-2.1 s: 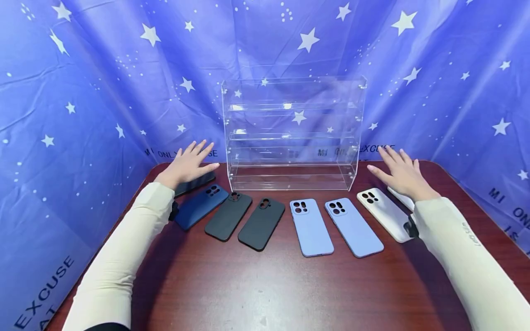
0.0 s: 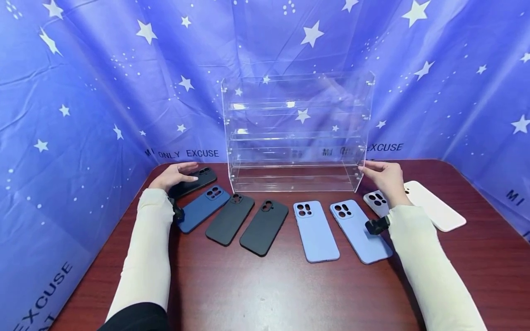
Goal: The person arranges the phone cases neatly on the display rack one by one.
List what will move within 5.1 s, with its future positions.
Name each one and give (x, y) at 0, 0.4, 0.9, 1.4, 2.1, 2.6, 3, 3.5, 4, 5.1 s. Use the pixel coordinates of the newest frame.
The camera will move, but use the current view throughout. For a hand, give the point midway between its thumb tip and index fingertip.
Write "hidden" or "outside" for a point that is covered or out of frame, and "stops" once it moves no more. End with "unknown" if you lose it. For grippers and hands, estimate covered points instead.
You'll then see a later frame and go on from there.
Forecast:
black phone case: (193, 183) (193, 183) (194, 183) (197, 182) (197, 180) (191, 158) (215, 144) (280, 131) (324, 104) (339, 46)
left hand: (199, 171) (201, 171) (203, 176) (208, 171) (208, 163) (203, 143) (229, 131) (288, 122) (323, 89) (329, 31)

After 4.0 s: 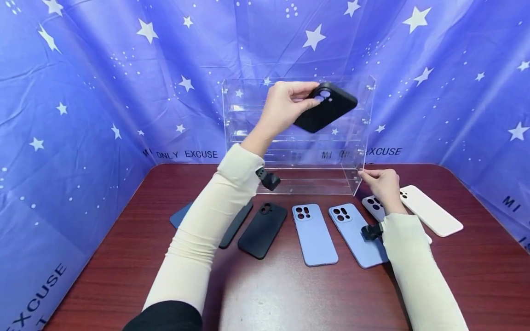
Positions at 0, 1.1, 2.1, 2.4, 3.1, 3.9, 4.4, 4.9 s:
black phone case: (325, 108) (341, 50) (328, 69) (330, 74) stops
left hand: (325, 92) (331, 34) (321, 48) (324, 50) (315, 57) (253, 122) (225, 176) (213, 191)

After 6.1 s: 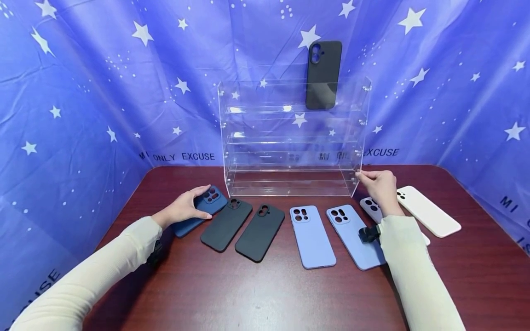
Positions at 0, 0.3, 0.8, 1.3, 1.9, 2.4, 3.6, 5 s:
dark blue phone case: (199, 211) (197, 213) (193, 214) (195, 201) (230, 169) (255, 122) (263, 50) (262, 76)
left hand: (213, 201) (210, 197) (202, 194) (208, 179) (234, 140) (248, 96) (251, 29) (247, 59)

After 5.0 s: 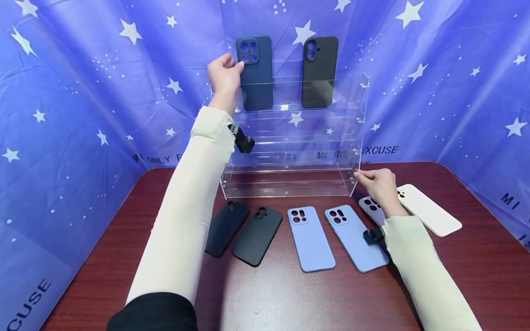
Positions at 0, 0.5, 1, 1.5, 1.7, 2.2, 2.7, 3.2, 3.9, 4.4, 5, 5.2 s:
black phone case with three lens holes: (227, 228) (227, 228) (227, 228) (227, 228) (227, 228) (223, 228) (223, 228) (223, 227) (218, 232) (226, 207) (277, 155) (291, 135)
left hand: (240, 56) (222, 93) (227, 176) (226, 204) (227, 207) (232, 211) (234, 215) (235, 211) (231, 207) (242, 187) (280, 134) (288, 113)

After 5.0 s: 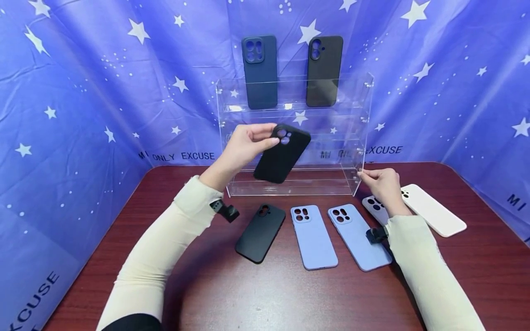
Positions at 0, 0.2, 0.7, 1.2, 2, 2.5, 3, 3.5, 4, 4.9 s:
black phone case with three lens holes: (282, 154) (295, 133) (314, 82) (318, 83) (319, 101) (326, 108) stops
left hand: (284, 133) (292, 112) (303, 63) (308, 62) (312, 82) (320, 90) (312, 91) (291, 128) (272, 189) (271, 210)

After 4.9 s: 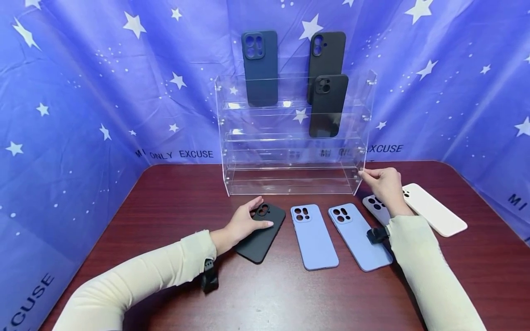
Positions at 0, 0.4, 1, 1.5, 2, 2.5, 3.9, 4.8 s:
black phone case: (260, 234) (260, 233) (261, 232) (262, 240) (265, 225) (265, 179) (251, 74) (256, 91)
left hand: (271, 210) (273, 211) (274, 211) (271, 206) (270, 189) (261, 141) (227, 40) (234, 62)

